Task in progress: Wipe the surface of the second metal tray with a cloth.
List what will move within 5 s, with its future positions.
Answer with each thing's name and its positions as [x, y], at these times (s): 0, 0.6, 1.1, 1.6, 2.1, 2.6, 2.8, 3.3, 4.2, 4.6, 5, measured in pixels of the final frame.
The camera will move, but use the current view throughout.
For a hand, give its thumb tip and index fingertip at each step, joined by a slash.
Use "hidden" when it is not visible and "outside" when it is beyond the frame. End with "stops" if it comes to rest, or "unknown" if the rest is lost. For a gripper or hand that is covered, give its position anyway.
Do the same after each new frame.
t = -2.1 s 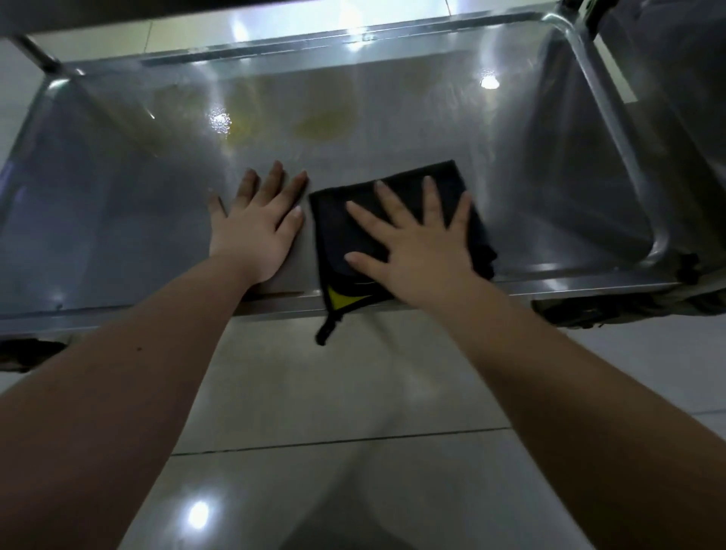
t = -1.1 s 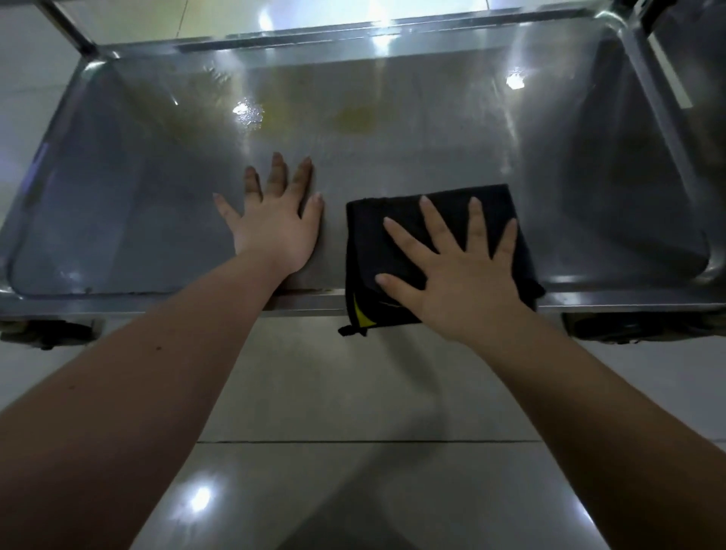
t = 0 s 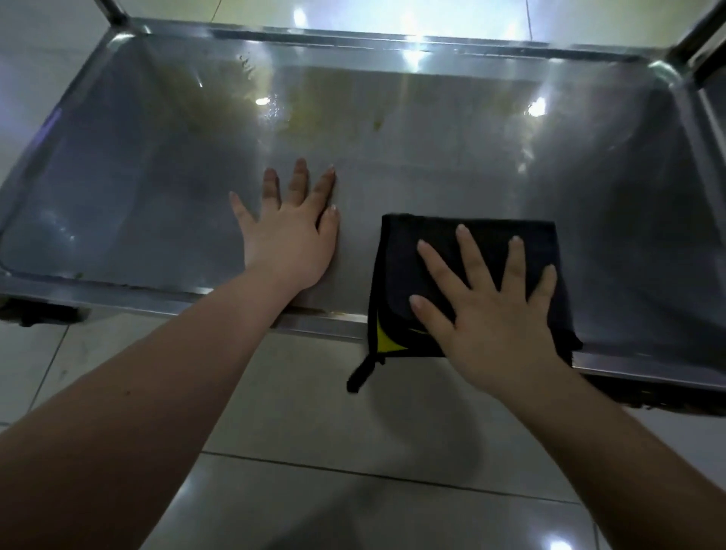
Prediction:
black and yellow cloth: [473, 287] [499, 148] [505, 285] [513, 175] [482, 276] [424, 255] [308, 215] [305, 214] [255, 236] [235, 235] [324, 256]
left hand: [330, 203]/[327, 165] [331, 203]/[328, 166] [332, 204]/[327, 166] [332, 203]/[329, 165] [380, 203]/[387, 149] [483, 280]/[471, 215] [357, 231]/[345, 176] [386, 212]/[367, 157] [332, 248]/[309, 181] [318, 248]/[293, 178] [381, 285]/[370, 207]
right hand: [414, 296]/[429, 237] [449, 148]/[471, 114] [452, 285]/[464, 230] [456, 179]/[480, 138] [499, 251]/[525, 205] [550, 271]/[565, 230] [527, 275]/[555, 228] [430, 245]/[445, 203] stops

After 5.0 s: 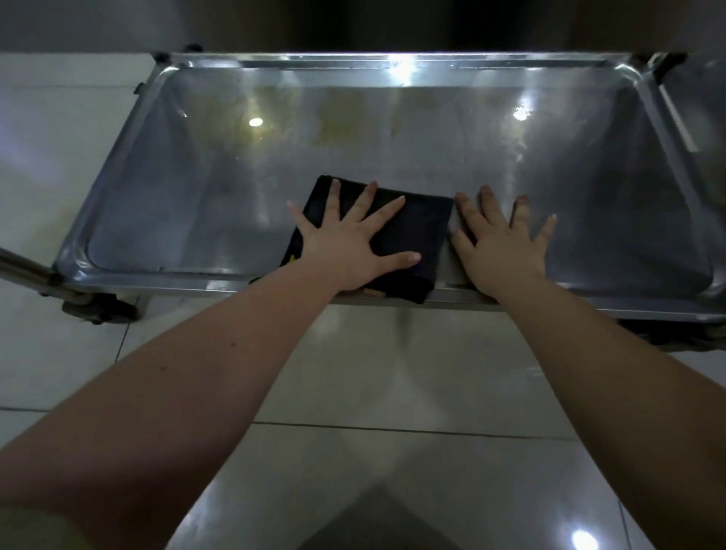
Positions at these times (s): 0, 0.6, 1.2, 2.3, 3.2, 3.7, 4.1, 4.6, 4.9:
black and yellow cloth: [368, 237] [289, 227] [324, 158] [346, 194] [356, 176] [293, 242] [229, 202] [247, 231] [283, 232]
left hand: [418, 255]/[401, 195] [354, 237]/[338, 185] [388, 168]/[373, 128] [406, 211]/[396, 167] [412, 188]/[403, 150] [353, 265]/[352, 217] [288, 208]/[271, 170] [314, 250]/[299, 201] [353, 261]/[336, 204]
right hand: [453, 225]/[464, 191] [419, 202]/[433, 168] [418, 204]/[431, 169] [421, 201]/[431, 167] [430, 200]/[436, 168] [402, 193]/[411, 159] [354, 209]/[371, 170] [352, 211]/[371, 169] [362, 209]/[373, 170]

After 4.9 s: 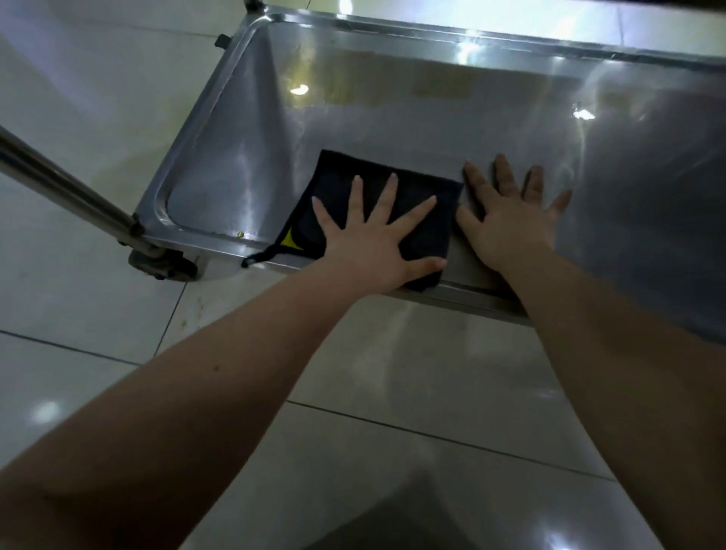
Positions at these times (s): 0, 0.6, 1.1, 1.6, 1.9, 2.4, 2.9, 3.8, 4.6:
black and yellow cloth: [371, 217] [247, 202] [240, 153] [256, 167] [233, 200] [258, 108] [246, 215] [354, 146] [442, 137]
left hand: [444, 260]/[432, 194] [320, 228]/[301, 172] [306, 177]/[291, 126] [319, 194]/[310, 143] [297, 225]/[287, 169] [321, 135]/[309, 85] [313, 244]/[308, 188] [422, 173]/[416, 125] [509, 158]/[512, 122]
right hand: [457, 203]/[473, 162] [348, 200]/[360, 159] [350, 208]/[361, 167] [351, 206]/[363, 164] [351, 209]/[364, 169] [347, 199]/[364, 164] [369, 203]/[379, 165] [447, 198]/[469, 162] [518, 202]/[544, 167]

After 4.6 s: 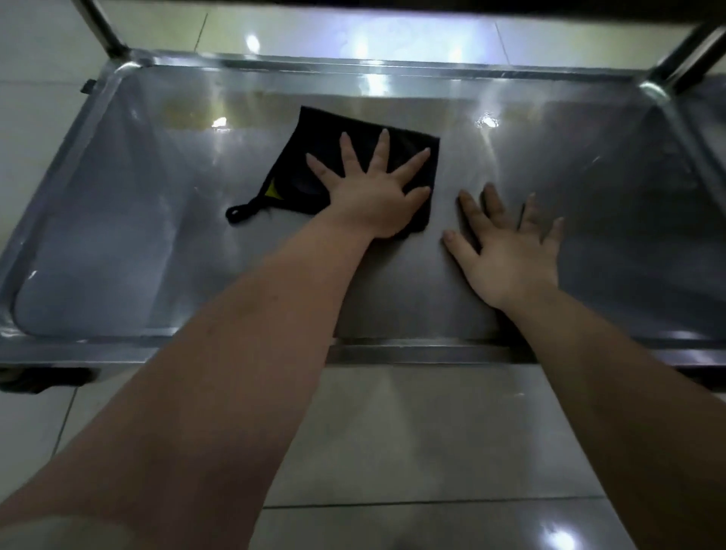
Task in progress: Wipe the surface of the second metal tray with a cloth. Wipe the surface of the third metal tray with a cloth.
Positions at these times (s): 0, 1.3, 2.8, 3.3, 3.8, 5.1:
black and yellow cloth: [356, 171] [439, 159] [277, 493] hidden hidden hidden
left hand: [429, 185]/[424, 148] [509, 178]/[507, 143] [22, 378]/[78, 336] unknown
right hand: [446, 230]/[465, 189] [530, 222]/[521, 191] [521, 430]/[426, 364] unknown

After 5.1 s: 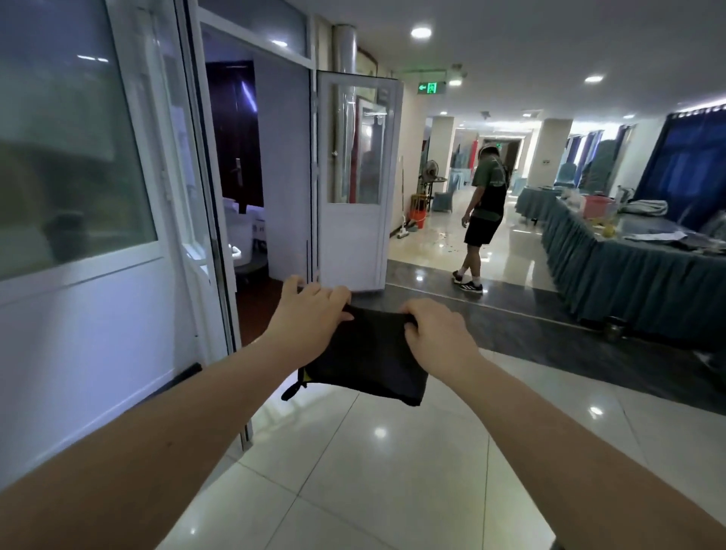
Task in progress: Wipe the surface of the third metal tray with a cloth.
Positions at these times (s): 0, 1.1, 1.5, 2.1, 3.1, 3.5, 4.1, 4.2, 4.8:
black and yellow cloth: [365, 353] [554, 313] [622, 345] outside outside outside outside outside outside
left hand: [347, 308]/[335, 305] [548, 295]/[542, 295] [625, 330]/[618, 329] outside outside outside outside outside outside
right hand: [412, 319]/[398, 316] [584, 314]/[578, 314] [652, 351]/[649, 351] outside outside outside outside outside outside

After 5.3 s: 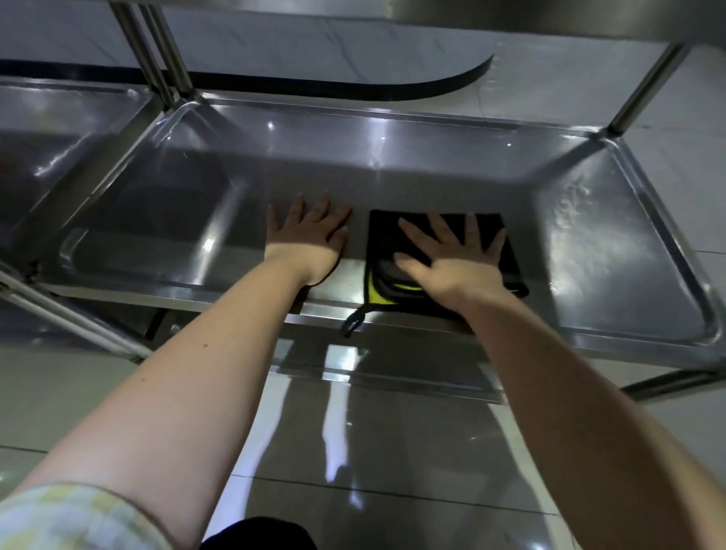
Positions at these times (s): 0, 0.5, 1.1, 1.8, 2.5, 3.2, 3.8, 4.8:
black and yellow cloth: [440, 261] [545, 259] [532, 244] [624, 303] [642, 274] [648, 290] [560, 281] [414, 251]
left hand: [344, 225]/[347, 200] [440, 237]/[444, 217] [441, 233]/[448, 206] [470, 250]/[454, 208] [472, 236]/[459, 200] [462, 233]/[463, 206] [409, 229]/[418, 208] [412, 225]/[402, 178]
right hand: [397, 256]/[405, 219] [500, 247]/[516, 214] [489, 234]/[502, 203] [572, 295]/[578, 254] [592, 271]/[596, 234] [605, 280]/[614, 245] [513, 272]/[529, 236] [466, 227]/[477, 199]

